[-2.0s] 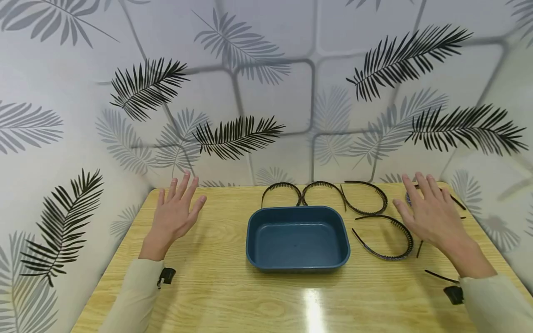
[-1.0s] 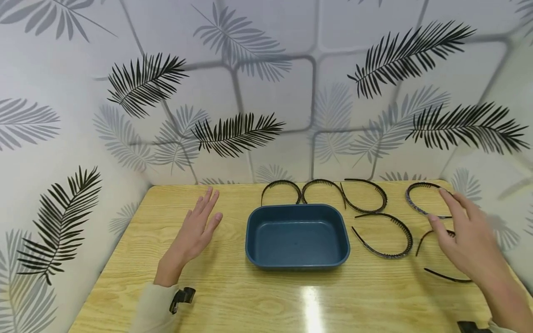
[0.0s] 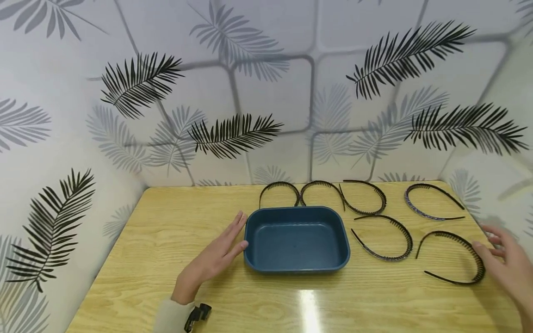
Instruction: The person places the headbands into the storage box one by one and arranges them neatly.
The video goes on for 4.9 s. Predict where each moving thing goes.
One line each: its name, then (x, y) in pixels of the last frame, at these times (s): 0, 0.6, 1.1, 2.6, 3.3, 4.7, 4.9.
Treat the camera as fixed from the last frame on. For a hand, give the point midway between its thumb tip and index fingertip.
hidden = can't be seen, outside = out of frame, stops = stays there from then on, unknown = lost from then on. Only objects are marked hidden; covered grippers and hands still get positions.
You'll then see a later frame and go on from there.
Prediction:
black toothed headband: (452, 257) (448, 256) (446, 255) (450, 246) (414, 206) (332, 195) (323, 198)
right hand: (465, 226) (452, 238) (447, 246) (458, 236) (427, 200) (350, 188) (341, 190)

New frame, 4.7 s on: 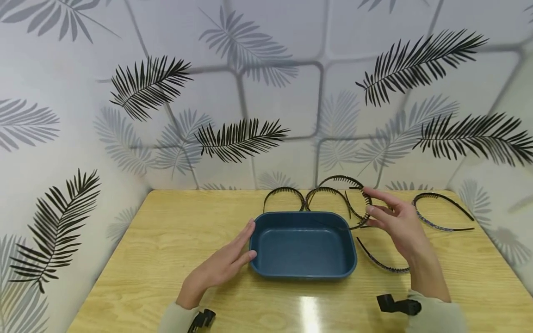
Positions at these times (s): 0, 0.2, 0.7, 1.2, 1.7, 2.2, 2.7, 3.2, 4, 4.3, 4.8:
black toothed headband: (341, 202) (332, 205) (310, 214) (306, 219) (295, 230) (289, 237) (286, 246) stops
right hand: (358, 195) (348, 197) (328, 203) (322, 209) (310, 217) (305, 222) (303, 227) (301, 233) (304, 230) (306, 225) (318, 214)

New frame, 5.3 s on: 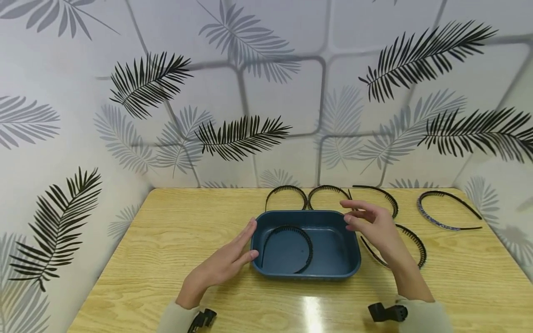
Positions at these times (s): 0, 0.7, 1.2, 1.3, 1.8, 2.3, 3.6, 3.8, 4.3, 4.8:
right hand: (338, 206) (372, 207) (393, 215) (397, 216) (408, 220) (408, 231) (403, 242) (404, 242) (412, 237) (412, 237)

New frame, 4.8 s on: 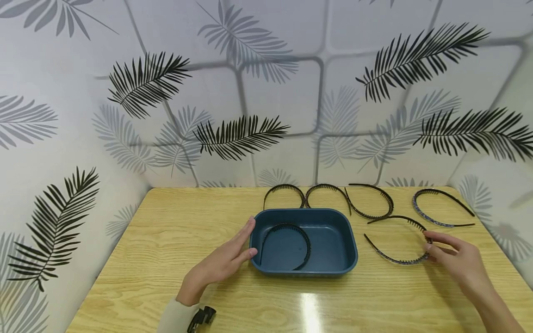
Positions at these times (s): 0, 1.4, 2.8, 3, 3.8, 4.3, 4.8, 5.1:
black toothed headband with bluish decoration: (399, 240) (391, 218) (333, 210) (327, 212) (307, 225) (295, 231) (289, 240) (287, 242)
right hand: (408, 235) (408, 216) (350, 197) (343, 197) (320, 206) (309, 212) (302, 217) (300, 219)

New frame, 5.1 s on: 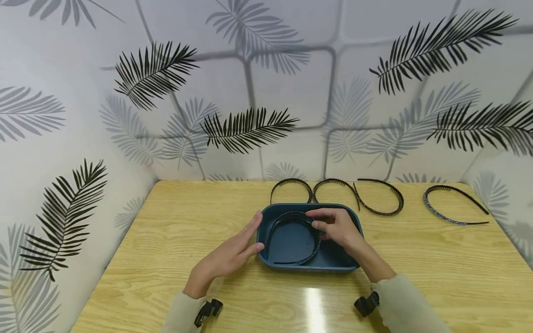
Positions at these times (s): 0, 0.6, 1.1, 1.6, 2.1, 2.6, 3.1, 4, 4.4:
right hand: (308, 215) (308, 217) (306, 217) (307, 219) (307, 220) (306, 221) (309, 218) (334, 203) (328, 185)

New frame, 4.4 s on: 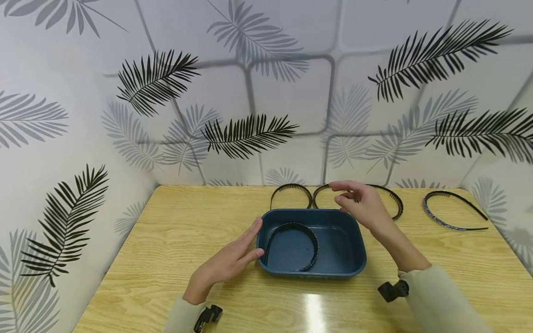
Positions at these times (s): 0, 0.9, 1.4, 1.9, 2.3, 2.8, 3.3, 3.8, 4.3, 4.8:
black toothed headband: (291, 196) (291, 196) (291, 196) (290, 197) (287, 196) (292, 191) (297, 183) (300, 179) (302, 183) (305, 190)
right hand: (328, 190) (305, 175) (304, 183) (302, 190) (300, 189) (303, 179) (311, 171) (317, 168) (322, 170) (325, 179)

